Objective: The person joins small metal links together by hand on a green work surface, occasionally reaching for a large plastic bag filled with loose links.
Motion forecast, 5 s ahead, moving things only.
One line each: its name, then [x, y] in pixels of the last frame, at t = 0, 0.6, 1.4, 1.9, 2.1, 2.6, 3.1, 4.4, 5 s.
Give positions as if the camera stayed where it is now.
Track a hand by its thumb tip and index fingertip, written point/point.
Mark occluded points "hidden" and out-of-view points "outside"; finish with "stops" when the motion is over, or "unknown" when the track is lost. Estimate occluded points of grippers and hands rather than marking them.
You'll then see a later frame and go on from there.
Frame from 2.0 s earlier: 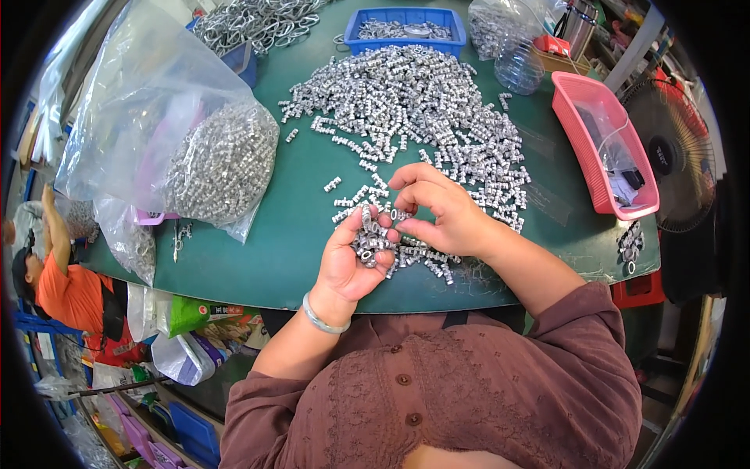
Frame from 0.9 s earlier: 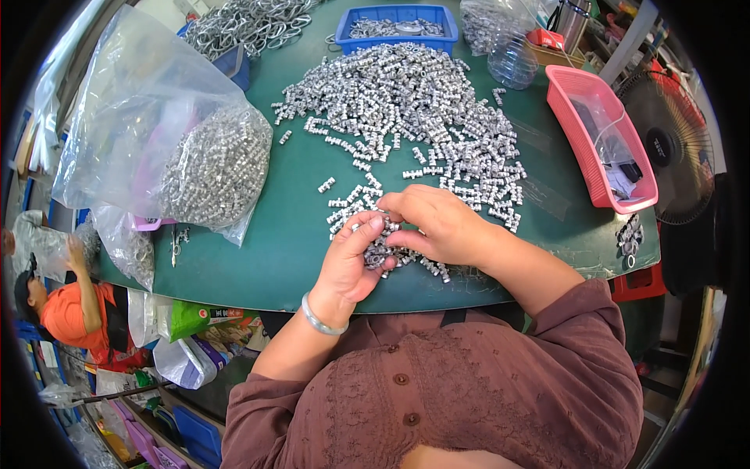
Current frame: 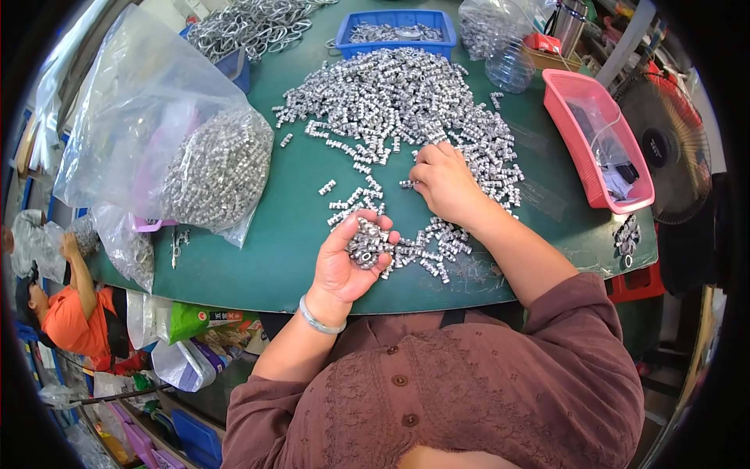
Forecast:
handful of small metal links: [368, 244] [380, 242] [370, 242] [383, 242] [379, 243] [354, 233] [56, 167] hidden hidden
small ribbed metal link: [408, 184] [384, 214] hidden hidden hidden hidden hidden hidden hidden
small ribbed metal link: hidden hidden hidden hidden hidden hidden hidden [404, 196] [374, 210]
left hand: [354, 219]/[367, 214] [374, 217]/[375, 203] [349, 213]/[370, 211] [377, 213]/[387, 209] [371, 213]/[380, 212] [334, 204]/[346, 207] [40, 152]/[54, 139] [337, 212]/[333, 196] [362, 206]/[374, 205]
right hand: [421, 185]/[416, 173] [399, 218]/[394, 206] [418, 190]/[416, 180] [398, 222]/[387, 197] [402, 210]/[393, 183] [421, 189]/[407, 176] [425, 192]/[416, 171] [413, 200]/[412, 192] [427, 195]/[429, 186]

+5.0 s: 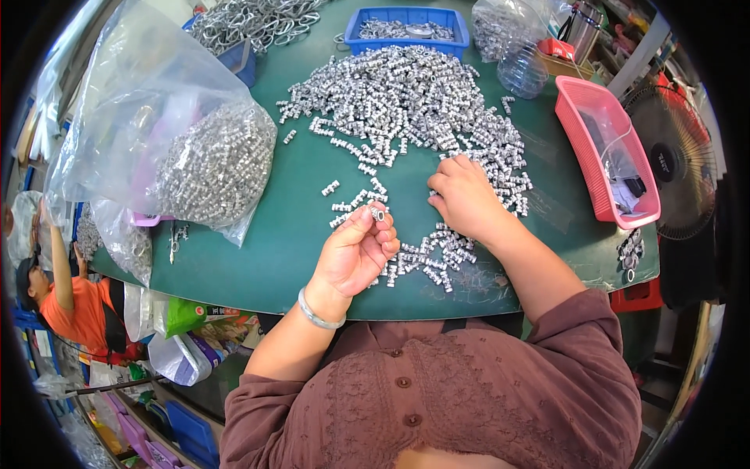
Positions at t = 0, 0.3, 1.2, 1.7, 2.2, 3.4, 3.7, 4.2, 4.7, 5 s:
handful of small metal links: hidden hidden hidden [379, 227] [389, 243] [378, 240] [382, 244] [372, 237] [384, 239] [387, 252]
small ribbed metal link: [379, 215] [379, 230] hidden hidden hidden hidden hidden hidden hidden hidden
small ribbed metal link: hidden [420, 187] [392, 213] [384, 214] hidden hidden hidden hidden hidden hidden
left hand: [366, 209]/[379, 210] [370, 211]/[382, 209] [395, 217]/[394, 200] [365, 207]/[381, 206] [388, 213]/[393, 214] [404, 234]/[396, 214] [382, 220]/[384, 216] [367, 217]/[377, 214] [406, 229]/[403, 225] [396, 222]/[399, 221]
right hand: [433, 200]/[435, 190] [428, 195]/[424, 186] [409, 218]/[406, 204] [428, 203]/[431, 196] [408, 231]/[409, 206] [421, 227]/[418, 218] [427, 230]/[425, 211] [445, 228]/[443, 219] [424, 232]/[412, 215] [419, 235]/[412, 214]

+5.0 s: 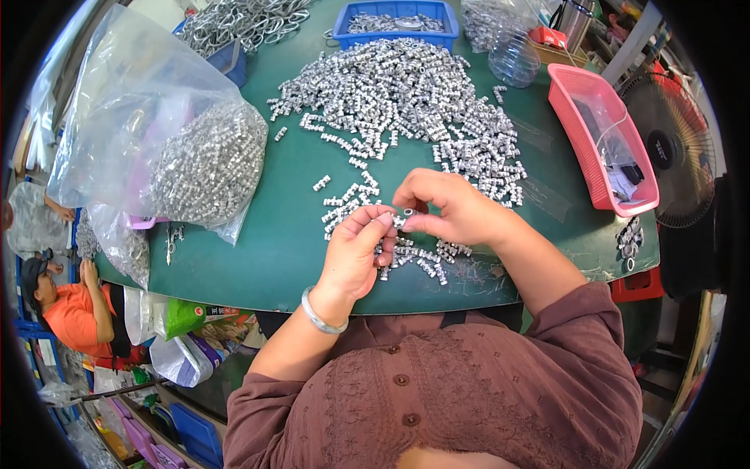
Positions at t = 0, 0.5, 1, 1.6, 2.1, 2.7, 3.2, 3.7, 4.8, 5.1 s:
handful of small metal links: [380, 245] [366, 241] [374, 230] [364, 239] [359, 243] [367, 243] [368, 243] [370, 246] [370, 244] [363, 243]
left hand: [388, 215]/[391, 214] [364, 216]/[374, 207] [397, 218]/[393, 213] [363, 213]/[374, 210] [355, 208]/[366, 211] [363, 216]/[374, 205] [364, 221]/[375, 206] [363, 217]/[376, 211] [363, 210]/[378, 218] [355, 210]/[369, 218]
right hand: [411, 227]/[403, 206] [412, 221]/[407, 204] [405, 231]/[392, 195] [411, 231]/[407, 214] [407, 213]/[405, 206] [442, 208]/[445, 197] [457, 211]/[449, 205] [432, 206]/[435, 201] [415, 261]/[415, 238] [415, 251]/[414, 234]

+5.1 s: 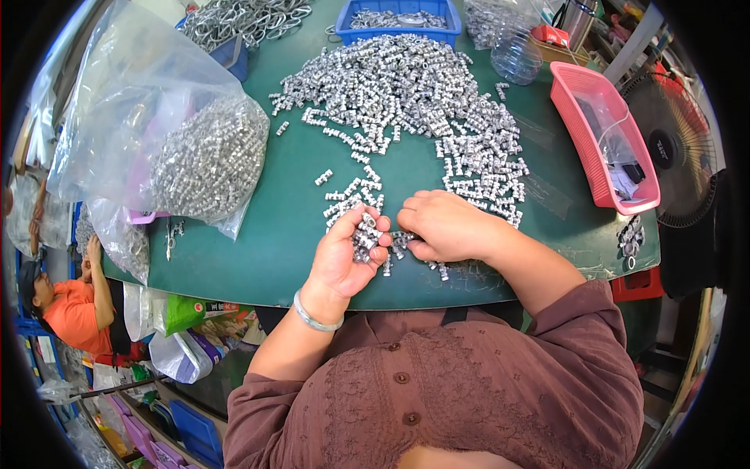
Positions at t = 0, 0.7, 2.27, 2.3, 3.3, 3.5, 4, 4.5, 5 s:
handful of small metal links: [366, 238] [367, 242] [386, 249] [386, 249] [368, 237] [368, 238] [369, 231] [355, 242] [356, 242]
left hand: [358, 205]/[371, 213] [379, 223]/[377, 211] [391, 216]/[400, 219] [390, 215]/[398, 218] [389, 228]/[388, 221] [390, 233]/[389, 223] [390, 222]/[387, 207] [342, 214]/[350, 209] [341, 211]/[359, 210]
right hand: [417, 247]/[416, 230] [412, 235]/[406, 220] [405, 205]/[391, 193] [406, 204]/[390, 191] [409, 203]/[391, 186] [410, 205]/[385, 184] [408, 213]/[383, 168] [446, 266]/[425, 230] [434, 248]/[428, 218]

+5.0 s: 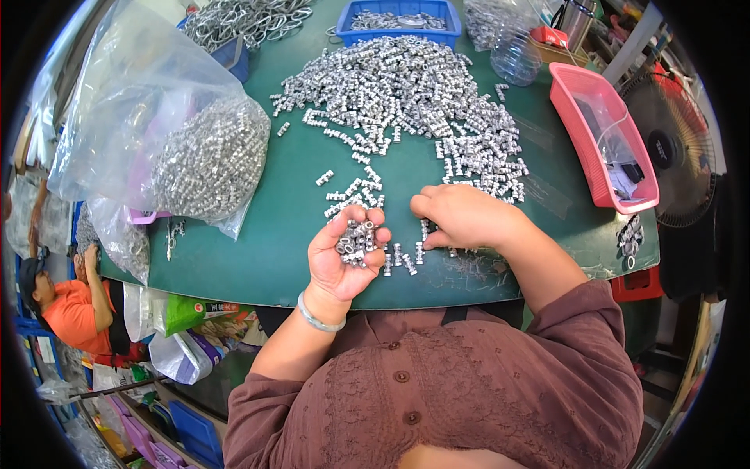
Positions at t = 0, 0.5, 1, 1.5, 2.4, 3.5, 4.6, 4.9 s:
handful of small metal links: [356, 242] [358, 246] [362, 248] [366, 254] [363, 245] [375, 244] [356, 250] [368, 248]
small ribbed metal link: hidden hidden hidden hidden hidden hidden [407, 241] [399, 224]
left hand: [341, 211]/[359, 210] [353, 217]/[362, 213] [372, 227]/[373, 222] [367, 223]/[373, 220] [359, 221]/[361, 212] [369, 214]/[380, 217] [352, 226]/[359, 214] [383, 239]/[380, 215]
right hand: [434, 248]/[428, 218] [431, 253]/[413, 249] [425, 236]/[421, 227] [431, 245]/[427, 232] [410, 242]/[416, 223] [409, 215]/[406, 202] [417, 246]/[415, 229] [404, 234]/[403, 220]

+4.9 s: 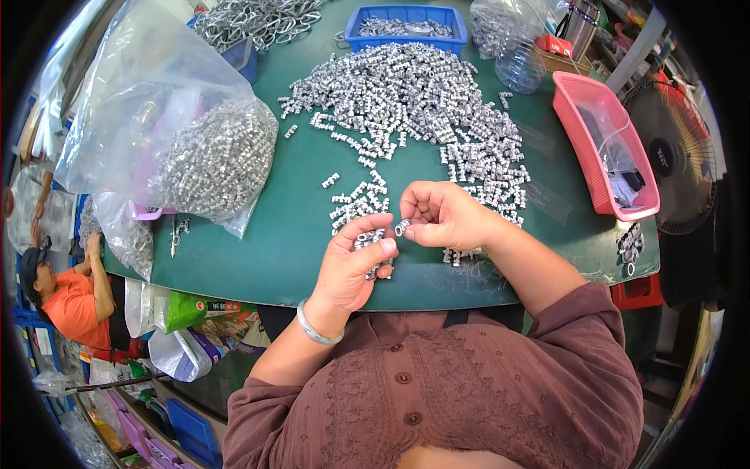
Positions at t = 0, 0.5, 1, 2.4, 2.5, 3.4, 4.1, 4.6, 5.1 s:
handful of small metal links: [371, 250] [367, 245] [376, 248] [381, 254] [374, 254] [349, 251] [372, 241] stops
small ribbed metal link: [402, 227] [369, 217] hidden hidden hidden hidden hidden hidden hidden
small ribbed metal link: hidden [410, 228] [407, 215] [395, 229] hidden hidden hidden hidden hidden
left hand: [386, 242]/[384, 218] [357, 210]/[370, 206] [363, 219]/[381, 216] [378, 231]/[386, 222] [365, 230]/[377, 223] [350, 230]/[348, 223] [363, 208]/[375, 211] [361, 208]/[374, 214] [362, 211]/[374, 217]
right hand: [407, 237]/[406, 223] [407, 216]/[396, 212] [410, 198]/[399, 200] [414, 186]/[404, 205] [409, 192]/[403, 196] [395, 197]/[386, 184] [396, 212]/[393, 202] [398, 216]/[386, 201] [395, 216]/[383, 200]

